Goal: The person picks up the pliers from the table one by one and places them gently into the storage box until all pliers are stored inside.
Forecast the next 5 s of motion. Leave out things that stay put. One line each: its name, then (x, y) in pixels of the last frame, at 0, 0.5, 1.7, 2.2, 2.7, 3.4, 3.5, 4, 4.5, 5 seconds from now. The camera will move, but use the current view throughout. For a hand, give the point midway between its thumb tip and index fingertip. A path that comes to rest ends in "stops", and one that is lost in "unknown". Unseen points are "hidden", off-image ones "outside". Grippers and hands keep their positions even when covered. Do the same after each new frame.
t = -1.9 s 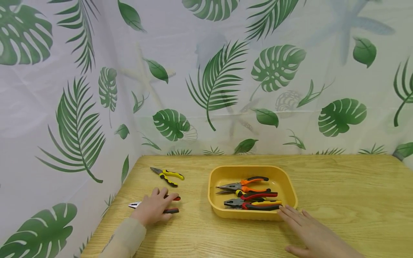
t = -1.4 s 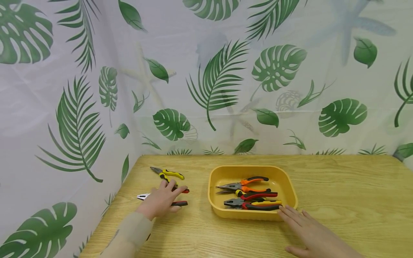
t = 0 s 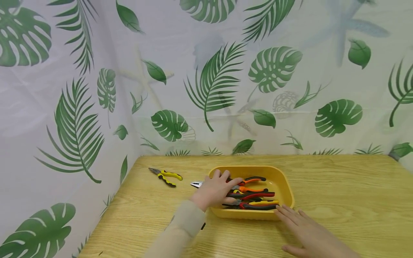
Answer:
red and black combination pliers: (217, 187) (233, 188) (239, 195) stops
left hand: (244, 185) (260, 187) (266, 192) (265, 193) (265, 192) (264, 190) (264, 190) (261, 187) (233, 176) (203, 174)

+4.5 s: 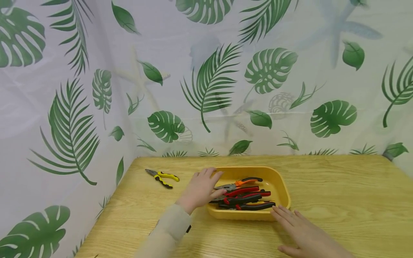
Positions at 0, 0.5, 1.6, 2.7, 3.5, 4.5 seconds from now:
yellow and black needle-nose pliers: (162, 177) (162, 177) (163, 176) (163, 178) (164, 189) (163, 193)
left hand: (230, 177) (200, 174) (188, 171) (187, 178) (188, 189) (187, 196)

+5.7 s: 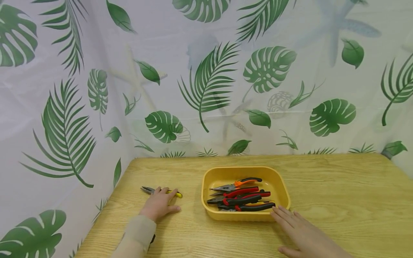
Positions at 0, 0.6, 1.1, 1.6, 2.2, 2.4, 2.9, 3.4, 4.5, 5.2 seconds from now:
yellow and black needle-nose pliers: (161, 195) (162, 195) (161, 194) (162, 195) (161, 199) (160, 200) (160, 200) (161, 195) (195, 181) (222, 184)
left hand: (188, 192) (190, 189) (189, 190) (188, 192) (189, 194) (190, 195) (190, 195) (192, 190) (225, 177) (250, 183)

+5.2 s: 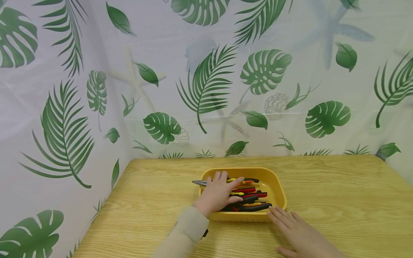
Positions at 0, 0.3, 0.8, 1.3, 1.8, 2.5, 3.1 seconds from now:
yellow and black needle-nose pliers: (219, 185) (225, 186) (232, 188) (232, 189) (231, 190) (231, 191) hidden
left hand: (247, 183) (253, 183) (259, 184) (257, 183) stops

